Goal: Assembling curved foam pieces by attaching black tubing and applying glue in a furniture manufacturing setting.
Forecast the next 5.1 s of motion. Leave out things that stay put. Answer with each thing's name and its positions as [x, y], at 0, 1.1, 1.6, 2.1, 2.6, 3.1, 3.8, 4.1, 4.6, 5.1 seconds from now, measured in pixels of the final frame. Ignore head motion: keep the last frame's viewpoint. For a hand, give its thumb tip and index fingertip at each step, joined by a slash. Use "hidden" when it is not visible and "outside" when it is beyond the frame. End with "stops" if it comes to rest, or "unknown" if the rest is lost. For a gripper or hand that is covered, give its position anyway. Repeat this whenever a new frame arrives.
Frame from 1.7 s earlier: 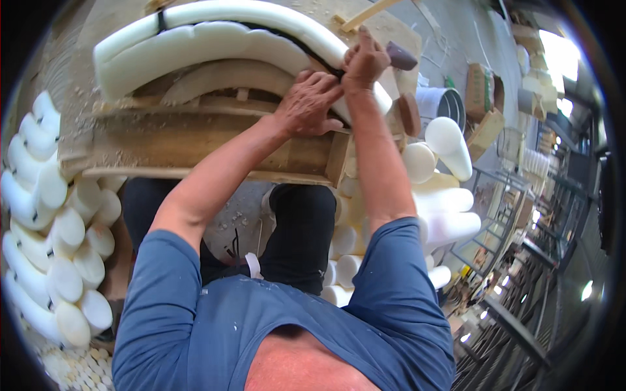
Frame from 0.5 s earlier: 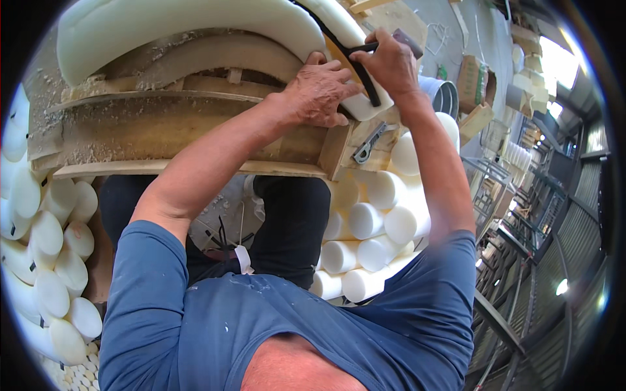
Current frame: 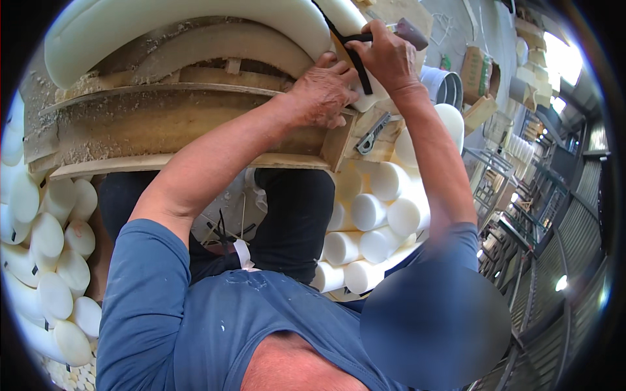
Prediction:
curved white foam piece with black tube inside: [210, 6] outside outside outside outside outside outside outside outside outside
left hand: [340, 119]/[350, 98] [340, 119]/[355, 99] [192, 15]/outside [133, 36]/outside [149, 35]/outside [169, 17]/outside [321, 91]/[343, 75] [320, 90]/[337, 77] [282, 38]/[298, 3] [261, 24]/outside
right hand: [350, 44]/[367, 34] [352, 46]/[366, 41] [368, 70]/[397, 47] [346, 75]/[379, 46] [348, 79]/[381, 50] [387, 108]/[395, 97] [362, 73]/[383, 52] [352, 72]/[373, 49] [357, 69]/[378, 45] [369, 64]/[381, 38]

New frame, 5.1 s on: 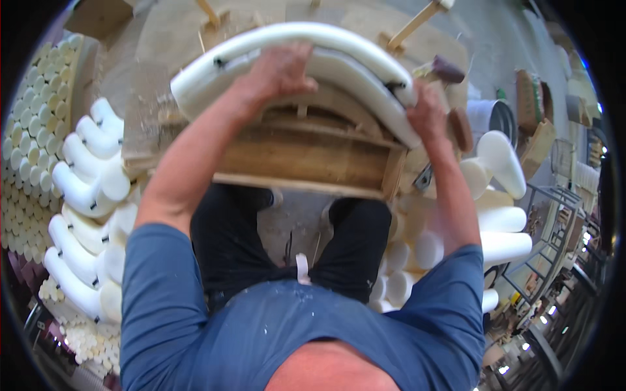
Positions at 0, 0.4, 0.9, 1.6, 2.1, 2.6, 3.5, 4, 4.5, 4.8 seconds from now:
curved white foam piece with black tube inside: [298, 47] [301, 57] [298, 53] [300, 56] [302, 56] [303, 55] [304, 54] [300, 53] [286, 53] [321, 42]
left hand: [315, 82]/[309, 52] [288, 98]/[284, 65] [239, 110]/[224, 82] [230, 97]/[220, 78] [238, 94]/[215, 54] [253, 53]/[241, 39] [383, 74]/[378, 59] [336, 101]/[339, 57] [235, 98]/[210, 65] [223, 86]/[203, 55]
right hand: [411, 105]/[414, 79] [404, 104]/[411, 80] [259, 84]/[249, 64] [274, 87]/[263, 68] [377, 110]/[409, 78] [392, 102]/[409, 79] [408, 83]/[407, 83] [382, 123]/[408, 87] [393, 108]/[408, 79] [435, 95]/[452, 59]

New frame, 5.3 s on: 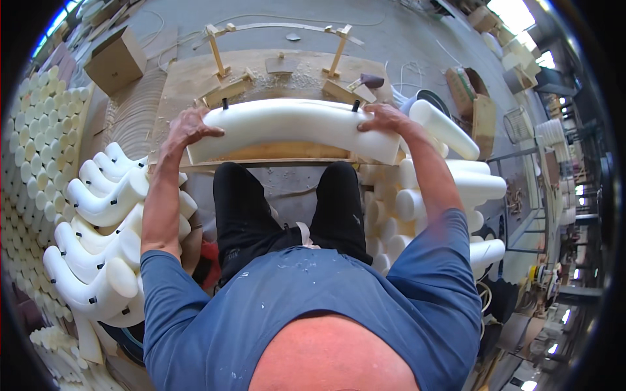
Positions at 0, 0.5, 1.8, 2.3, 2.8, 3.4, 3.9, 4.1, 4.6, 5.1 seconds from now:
curved white foam piece with black tube inside: [291, 119] [295, 133] [286, 135] [293, 135] [285, 132] [288, 127] [296, 130] [299, 134] [272, 123] [288, 125]
left hand: [222, 133]/[213, 117] [245, 142]/[233, 118] [331, 158]/[332, 140] [224, 142]/[210, 122] [224, 140]/[212, 133] [238, 149]/[224, 137] [242, 146]/[228, 138] [242, 147]/[228, 137] [229, 152]/[217, 136] [276, 142]/[275, 122]
right hand: [360, 129]/[363, 108] [352, 142]/[357, 126] [343, 161]/[347, 141] [355, 151]/[370, 130] [353, 144]/[367, 138] [244, 146]/[244, 128] [248, 135]/[250, 134] [249, 144]/[250, 135] [297, 131]/[298, 114] [293, 135]/[293, 127]

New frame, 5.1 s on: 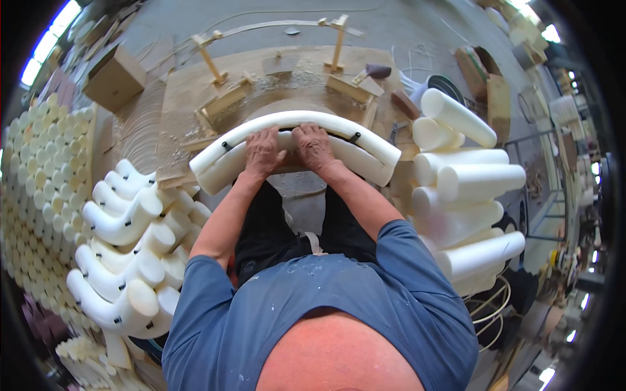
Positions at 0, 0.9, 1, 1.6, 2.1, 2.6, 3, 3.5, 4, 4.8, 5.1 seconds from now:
curved white foam piece with black tube inside: [291, 131] [295, 131] [293, 132] [283, 132] [290, 133] [290, 134] [294, 126] [294, 118] [292, 121] [270, 138] [266, 137]
left hand: [282, 150]/[277, 130] [278, 148]/[275, 130] [275, 149]/[272, 132] [243, 153]/[223, 128] [309, 154]/[311, 113] [307, 146]/[309, 115] [213, 148]/[193, 134] [222, 124]/[206, 115] [218, 127]/[207, 119] [233, 190]/[217, 171] [253, 153]/[242, 147]
right hand: [299, 141]/[298, 132] [325, 151]/[325, 134] [324, 150]/[325, 133] [354, 145]/[361, 121] [351, 155]/[355, 132] [352, 162]/[359, 130] [360, 149]/[369, 127] [363, 136]/[371, 121] [360, 134]/[368, 121] [359, 147]/[359, 145] [354, 170]/[358, 166]

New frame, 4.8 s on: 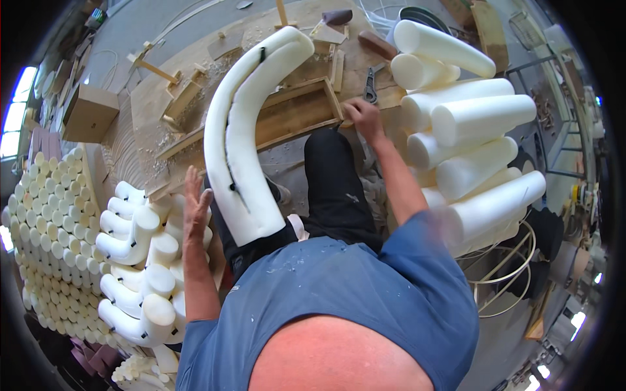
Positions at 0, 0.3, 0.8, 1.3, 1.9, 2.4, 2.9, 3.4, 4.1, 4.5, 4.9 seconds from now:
curved white foam piece with black tube inside: [231, 122] [229, 121] [232, 120] [235, 112] [213, 124] [227, 169] [222, 169] [230, 147] [236, 151] [236, 147] [235, 145]
blue glue spray gun with yellow canister: hidden hidden [361, 140] [386, 125] [354, 120] [303, 118] [307, 107] [307, 104] [311, 102] [304, 108] [303, 106]
left hand: [204, 188]/[190, 171] [216, 144]/[210, 138] [205, 152]/[205, 146] [218, 123]/[229, 119] [192, 139]/[210, 134] [208, 173]/[205, 164] [228, 131]/[216, 109] [285, 94]/[286, 71] [292, 99]/[299, 84] [291, 95]/[297, 89] [291, 94]/[295, 90]
right hand: [336, 103]/[337, 101] [345, 127]/[348, 121] [351, 131]/[348, 133] [376, 118]/[373, 124] [360, 129]/[355, 136] [315, 122]/[325, 129] [314, 119]/[320, 105] [313, 112]/[321, 98] [314, 92]/[313, 92] [303, 91]/[304, 97] [299, 84]/[303, 93]

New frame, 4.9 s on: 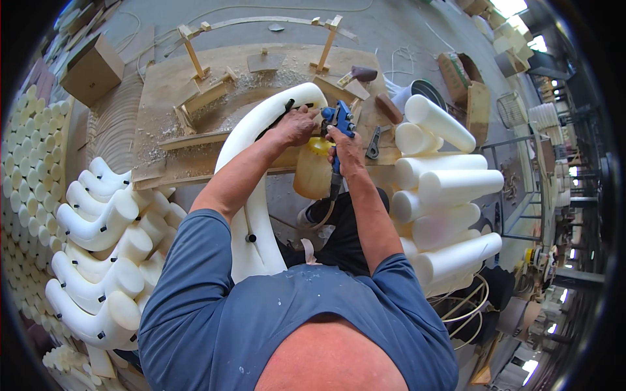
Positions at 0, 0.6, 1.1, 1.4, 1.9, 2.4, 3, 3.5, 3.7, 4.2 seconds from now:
blue glue spray gun with yellow canister: [327, 146] [327, 145] [327, 145] [325, 148] [319, 149] [312, 154] [313, 155] [309, 158] [302, 164] [303, 164]
left hand: [310, 131]/[313, 129] [311, 131]/[315, 130] [307, 133]/[311, 130] [297, 137]/[301, 134] [286, 141]/[290, 141] [275, 145]/[283, 146] [267, 160]/[274, 155] [264, 168]/[272, 161] [265, 170]/[271, 163] [261, 175]/[269, 166]
right hand: [330, 126]/[330, 135] [332, 125]/[333, 133] [332, 126]/[333, 134] [328, 132]/[330, 140] [323, 134]/[325, 140] [316, 142]/[318, 147] [314, 144]/[317, 149] [309, 149]/[312, 154] [303, 158]/[306, 163] [302, 158]/[306, 163]

